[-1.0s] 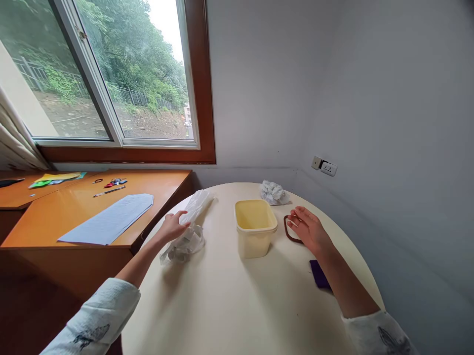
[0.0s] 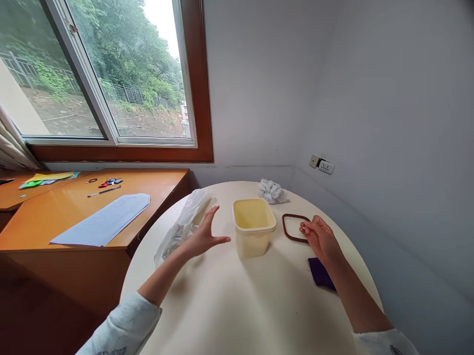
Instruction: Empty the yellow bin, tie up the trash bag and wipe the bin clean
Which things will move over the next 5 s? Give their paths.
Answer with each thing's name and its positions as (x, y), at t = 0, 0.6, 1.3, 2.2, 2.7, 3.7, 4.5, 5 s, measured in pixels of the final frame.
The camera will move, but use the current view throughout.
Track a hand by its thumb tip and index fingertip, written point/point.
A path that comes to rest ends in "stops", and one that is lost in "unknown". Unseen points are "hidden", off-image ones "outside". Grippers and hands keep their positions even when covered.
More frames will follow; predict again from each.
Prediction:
yellow plastic bin: (253, 227) (253, 225) (253, 225) (252, 230) (249, 235) (252, 242) stops
purple cloth: (320, 273) (325, 272) (325, 266) (352, 219) (241, 245) (240, 244) (241, 229) (243, 241)
left hand: (230, 236)/(221, 206) (247, 242)/(232, 202) (251, 240)/(234, 205) (247, 255)/(230, 211) (246, 261)/(230, 215) (247, 266)/(232, 221) stops
right hand: (306, 222)/(317, 232) (325, 260)/(327, 267) (334, 271)/(324, 265) (339, 225)/(341, 221) (281, 250)/(261, 239) (252, 256)/(249, 250) (246, 250)/(237, 233) (246, 257)/(246, 255)

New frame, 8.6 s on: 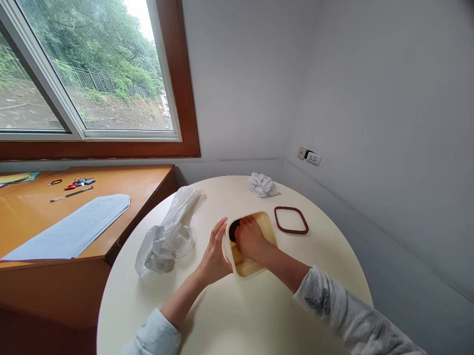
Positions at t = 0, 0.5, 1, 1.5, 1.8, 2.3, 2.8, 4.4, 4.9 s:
yellow plastic bin: (249, 244) (248, 244) (248, 243) (248, 243) (247, 240) (247, 240) (243, 235) hidden (234, 220)
purple cloth: (234, 231) (233, 239) (237, 250) (243, 267) (239, 260) (233, 250) (237, 254) (237, 250) (224, 235)
right hand: (241, 242)/(238, 237) (237, 254)/(233, 248) unknown

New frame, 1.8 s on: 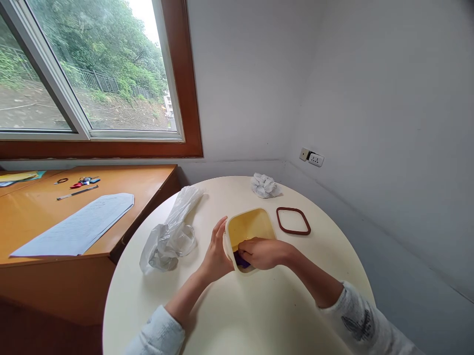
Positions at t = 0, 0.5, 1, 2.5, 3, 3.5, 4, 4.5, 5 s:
yellow plastic bin: (250, 240) (250, 239) (247, 235) hidden (237, 219) (237, 219) (236, 221) (242, 230) (246, 234)
purple cloth: (241, 259) (236, 249) (240, 253) (240, 249) (227, 234) (224, 229) (219, 233) (236, 243) (233, 237)
right hand: (246, 257)/(246, 264) (239, 260)/(240, 260) (252, 257)/(254, 263) (244, 254)/(244, 258) (232, 237)/(232, 238) (227, 232)/(223, 227) (223, 239)/(217, 234) (239, 252)/(238, 260) (238, 260)/(231, 256)

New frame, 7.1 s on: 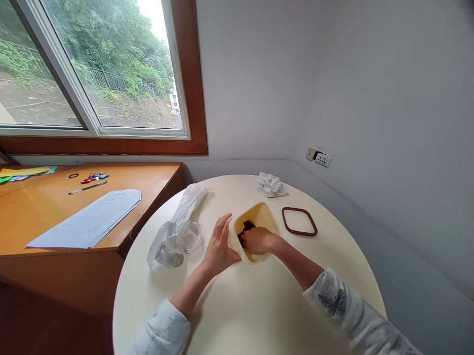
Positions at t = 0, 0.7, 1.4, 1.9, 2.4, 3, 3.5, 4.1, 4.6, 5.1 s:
yellow plastic bin: (254, 233) (253, 234) (250, 225) (244, 217) (242, 219) (242, 220) (243, 222) (250, 228) stops
purple cloth: (246, 231) (262, 246) (251, 241) (234, 234) (227, 237) (237, 244) (241, 244) (246, 240) (240, 231) (243, 231)
left hand: (246, 252)/(234, 218) (248, 254)/(234, 217) (240, 243)/(224, 215) (237, 239)/(217, 214) (234, 237)/(219, 213) (236, 239)/(216, 213) (238, 242)/(218, 213) (243, 247)/(228, 217) stops
right hand: (248, 248)/(250, 251) (271, 255)/(261, 255) (259, 248)/(248, 246) (243, 240)/(235, 239) (234, 244)/(228, 242) (246, 250)/(235, 248) (248, 249)/(246, 256) (252, 253)/(249, 259) (244, 250)/(243, 252) (245, 249)/(246, 249)

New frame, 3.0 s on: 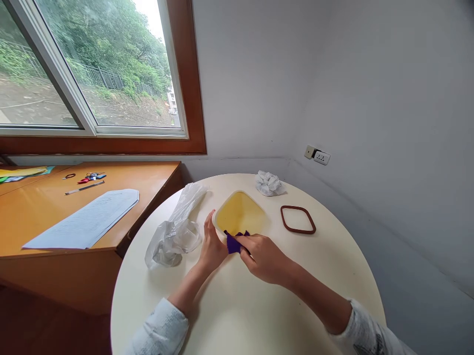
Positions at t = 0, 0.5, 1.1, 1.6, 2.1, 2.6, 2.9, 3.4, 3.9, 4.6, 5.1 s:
yellow plastic bin: (240, 219) (241, 221) (248, 227) (249, 229) (250, 230) (252, 233) (251, 232) (253, 233) stops
purple cloth: (235, 243) (239, 243) (244, 239) (239, 230) (241, 230) (253, 243) (255, 246) (248, 237) (242, 230) (242, 230) (254, 240)
left hand: (234, 238)/(213, 212) (237, 241)/(216, 212) (242, 246)/(226, 216) (241, 246)/(227, 215) (241, 247)/(229, 216) (244, 249)/(232, 217) (244, 250)/(231, 217) (244, 250)/(232, 218) stops
right hand: (244, 249)/(233, 247) (246, 248)/(244, 255) (250, 252)/(248, 258) (243, 249)/(241, 251) (244, 247)/(244, 248) (261, 253)/(255, 257) (262, 257)/(259, 262) (253, 248)/(253, 251) (245, 242)/(244, 242) (245, 241)/(246, 242) (260, 242)/(260, 251)

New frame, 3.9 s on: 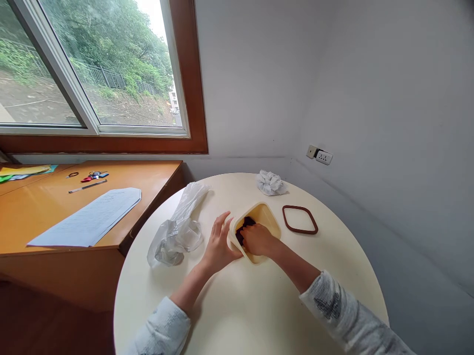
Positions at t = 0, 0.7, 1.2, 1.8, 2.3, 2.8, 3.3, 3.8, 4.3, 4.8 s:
yellow plastic bin: (254, 233) (255, 233) (257, 235) (259, 238) (254, 232) (266, 226) (266, 220) (251, 225) (251, 226) (253, 231)
purple cloth: (244, 230) (244, 230) (256, 240) (265, 250) (261, 245) (261, 242) (249, 234) (237, 237) (243, 242) (243, 234)
left hand: (245, 249)/(234, 216) (246, 248)/(234, 217) (247, 251)/(237, 219) (248, 253)/(238, 221) (246, 250)/(232, 217) (243, 246)/(229, 216) (247, 249)/(233, 216) (236, 237)/(228, 216) (236, 241)/(229, 214) (237, 245)/(232, 215)
right hand: (247, 241)/(245, 242) (247, 240)/(248, 242) (262, 242)/(262, 250) (275, 262)/(261, 252) (267, 257)/(258, 249) (265, 252)/(257, 247) (249, 238)/(245, 231) (233, 240)/(231, 237) (246, 249)/(243, 257) unknown

